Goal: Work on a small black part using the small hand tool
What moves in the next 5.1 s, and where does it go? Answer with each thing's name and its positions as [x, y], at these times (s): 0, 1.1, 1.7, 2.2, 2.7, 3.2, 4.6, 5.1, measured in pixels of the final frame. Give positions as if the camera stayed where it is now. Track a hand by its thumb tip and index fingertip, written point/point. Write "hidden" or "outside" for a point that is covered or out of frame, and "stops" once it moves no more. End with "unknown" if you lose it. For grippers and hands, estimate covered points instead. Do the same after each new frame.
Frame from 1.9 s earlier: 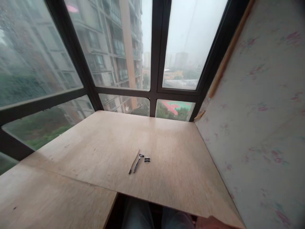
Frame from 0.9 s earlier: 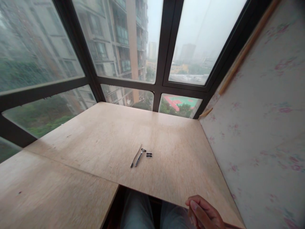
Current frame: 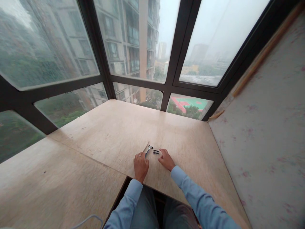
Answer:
silver and black razor handle: [146, 154] [151, 161] [152, 161] [151, 162] [148, 159] [168, 176] [167, 181] [162, 177]
black razor cartridge: [151, 147] [154, 151] [154, 151] [154, 151] [153, 148] [168, 159] [167, 167] [170, 169]
left hand: [145, 160]/[146, 154] [156, 161]/[153, 156] [156, 163]/[154, 158] [154, 166]/[152, 161] [148, 164]/[147, 161] [169, 181]/[171, 178] [170, 169]/[168, 169] [168, 171]/[170, 166]
right hand: [160, 159]/[158, 150] [180, 167]/[177, 161] [185, 175]/[181, 172] [179, 172]/[177, 168] [165, 159]/[167, 151] [172, 164]/[166, 161] [176, 170]/[173, 171] [180, 175]/[179, 169]

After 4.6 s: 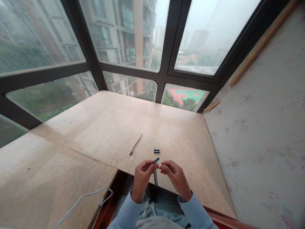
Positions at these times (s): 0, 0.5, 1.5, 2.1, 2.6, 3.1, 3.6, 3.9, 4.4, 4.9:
silver and black razor handle: [155, 175] [150, 171] [158, 167] [172, 169] [172, 172] [166, 173] [169, 172] [171, 172] [173, 170] [178, 171]
black razor cartridge: [156, 160] [159, 163] [166, 162] [179, 165] [179, 168] [173, 168] [176, 167] [179, 167] [180, 165] [184, 167]
left hand: [157, 164]/[155, 163] [154, 167]/[156, 161] [161, 167]/[162, 162] [172, 169]/[175, 165] [174, 172]/[175, 169] [167, 172]/[169, 169] [170, 172]/[172, 167] [172, 170]/[175, 167] [174, 168]/[177, 164] [177, 170]/[181, 166]
right hand: [163, 165]/[161, 165] [167, 170]/[166, 164] [167, 167]/[168, 157] [179, 170]/[179, 162] [179, 173]/[179, 165] [173, 173]/[173, 165] [176, 172]/[177, 164] [179, 171]/[178, 163] [180, 169]/[179, 162] [184, 172]/[185, 162]

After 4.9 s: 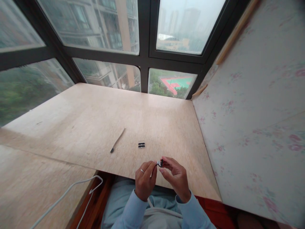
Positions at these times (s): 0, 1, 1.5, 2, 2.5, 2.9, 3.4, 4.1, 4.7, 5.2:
silver and black razor handle: [154, 169] [159, 169] [155, 171] [147, 171] [149, 173] [148, 166] [150, 161] [147, 161] [148, 161] [143, 167]
black razor cartridge: [161, 163] [165, 166] [161, 173] [181, 165] [198, 161] [202, 161] [198, 159] [180, 160] [176, 157] [167, 161]
left hand: [154, 167]/[157, 163] [157, 171]/[161, 167] [154, 173]/[157, 169] [152, 171]/[151, 165] [151, 166]/[151, 162] [151, 160]/[148, 155] [154, 162]/[151, 155] [153, 160]/[151, 155] [153, 159]/[151, 155] [147, 159]/[147, 155]
right hand: [161, 169]/[161, 158] [165, 172]/[165, 163] [163, 179]/[161, 169] [181, 171]/[181, 163] [197, 164]/[197, 157] [201, 163]/[200, 156] [197, 161]/[197, 156] [179, 162]/[180, 155] [175, 159]/[176, 154] [165, 164]/[167, 155]

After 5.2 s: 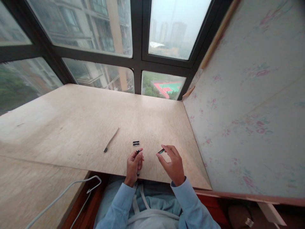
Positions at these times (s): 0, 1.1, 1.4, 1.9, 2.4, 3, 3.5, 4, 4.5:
silver and black razor handle: [138, 160] [138, 173] [136, 179] [134, 200] [135, 207] [140, 211] [141, 214] stops
black razor cartridge: [161, 151] [148, 162] [148, 169] [147, 187] [146, 199] [153, 201] [153, 206] [153, 202] [153, 201]
left hand: [142, 152]/[142, 150] [142, 172]/[145, 164] [141, 178]/[143, 171] [141, 196]/[143, 189] [142, 203]/[145, 198] [146, 210]/[149, 201] [147, 211]/[151, 202] [148, 212]/[147, 205] [147, 211]/[149, 206]
right hand: [159, 154]/[161, 146] [150, 167]/[148, 159] [150, 174]/[147, 164] [148, 194]/[146, 182] [148, 209]/[147, 195] [155, 209]/[152, 195] [155, 215]/[152, 200] [157, 212]/[153, 196] [157, 209]/[154, 196]

